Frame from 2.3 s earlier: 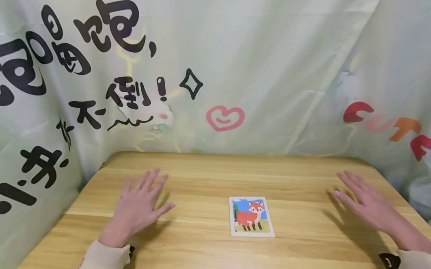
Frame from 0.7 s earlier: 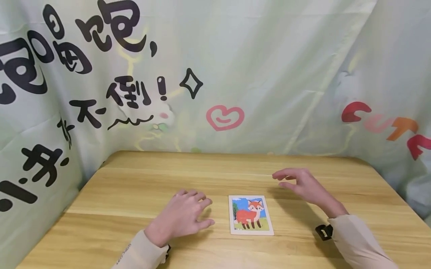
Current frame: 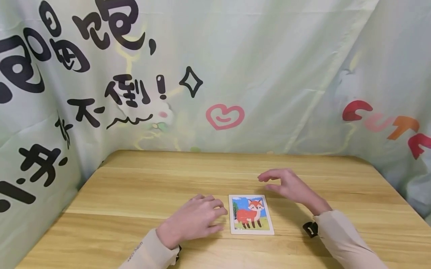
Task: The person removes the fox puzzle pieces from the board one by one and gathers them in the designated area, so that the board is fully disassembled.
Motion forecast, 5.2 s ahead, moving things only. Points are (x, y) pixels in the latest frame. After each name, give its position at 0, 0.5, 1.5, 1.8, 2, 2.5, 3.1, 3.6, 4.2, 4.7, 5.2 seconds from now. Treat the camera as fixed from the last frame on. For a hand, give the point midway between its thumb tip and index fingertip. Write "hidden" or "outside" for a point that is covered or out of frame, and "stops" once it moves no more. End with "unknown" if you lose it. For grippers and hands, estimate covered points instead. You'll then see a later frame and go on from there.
puzzle piece with sky and treetop: (238, 203) (238, 203) (238, 203) (238, 203) (238, 203) (238, 203) (238, 201) (239, 200) (238, 199) (240, 197) (245, 194)
left hand: (228, 222) (236, 235) (240, 247) stops
right hand: (266, 185) (258, 188) (242, 203) (242, 204) (242, 204) (242, 203) (241, 206) (242, 206) (241, 201) (246, 199) (251, 191)

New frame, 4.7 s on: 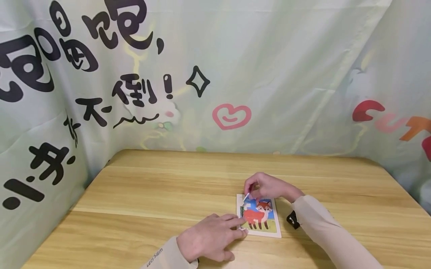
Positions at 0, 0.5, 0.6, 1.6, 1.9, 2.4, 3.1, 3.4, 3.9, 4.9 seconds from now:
puzzle piece with sky and treetop: (246, 198) (252, 195) (254, 194) (280, 197) (286, 196) (288, 193) stops
right hand: (252, 200) (257, 192) (260, 191) (282, 193) (286, 193) (289, 190) (284, 185) (270, 188) (258, 196) (256, 203)

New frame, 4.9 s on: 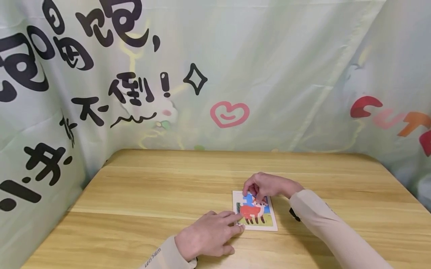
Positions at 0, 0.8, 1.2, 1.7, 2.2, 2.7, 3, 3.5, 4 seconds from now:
puzzle piece with sky and fox ear: (249, 199) (249, 199) (250, 198) (249, 192) (259, 185) (277, 185) (288, 187) (302, 189) (304, 191)
left hand: (245, 243) (255, 237) (258, 236) (257, 236) (257, 236) (258, 241) stops
right hand: (255, 201) (255, 201) (256, 200) (255, 192) (265, 184) (281, 183) (291, 184) (305, 186) (308, 189)

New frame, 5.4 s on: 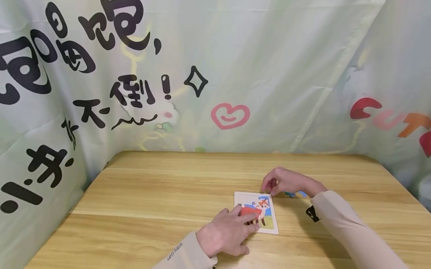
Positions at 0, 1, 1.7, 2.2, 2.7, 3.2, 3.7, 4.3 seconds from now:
puzzle piece with fox head: (264, 201) (264, 201) (264, 200) (264, 200) (266, 200) (266, 194) (275, 192) (290, 191)
left hand: (259, 242) (259, 243) (260, 242) (268, 239) stops
right hand: (270, 195) (266, 203) (267, 204) (269, 202) (270, 198) (269, 192) (277, 188) (292, 187)

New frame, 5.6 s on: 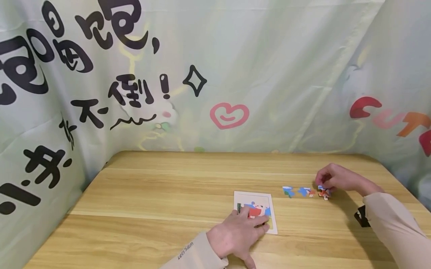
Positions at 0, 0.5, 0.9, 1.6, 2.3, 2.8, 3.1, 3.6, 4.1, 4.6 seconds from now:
puzzle piece with fox rump and tree: (242, 207) (242, 207) (242, 207) (242, 207) (242, 207) (242, 207) (242, 203) (242, 204) (243, 200) (242, 195)
fox puzzle board: (255, 212) (255, 212) (255, 212) (255, 212) (255, 212) (253, 204) stops
left hand: (267, 251) (267, 251) (267, 251) (265, 254) (259, 248) (261, 245) stops
right hand: (325, 189) (322, 186) (311, 185) (288, 189) (264, 196) (249, 200) (249, 201) (251, 202) (251, 200) (251, 193)

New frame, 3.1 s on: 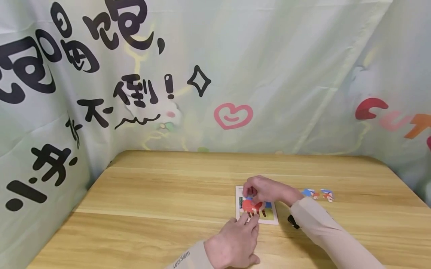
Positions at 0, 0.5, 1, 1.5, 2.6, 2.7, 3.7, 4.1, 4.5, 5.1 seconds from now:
puzzle piece with fox rump and tree: (245, 203) (246, 204) (246, 201) (246, 195) (271, 192) (273, 192) (298, 200) (300, 205) (299, 208) (299, 210)
right hand: (252, 202) (254, 203) (254, 201) (254, 194) (276, 189) (278, 189) (304, 197) (306, 201) (304, 205) (301, 200)

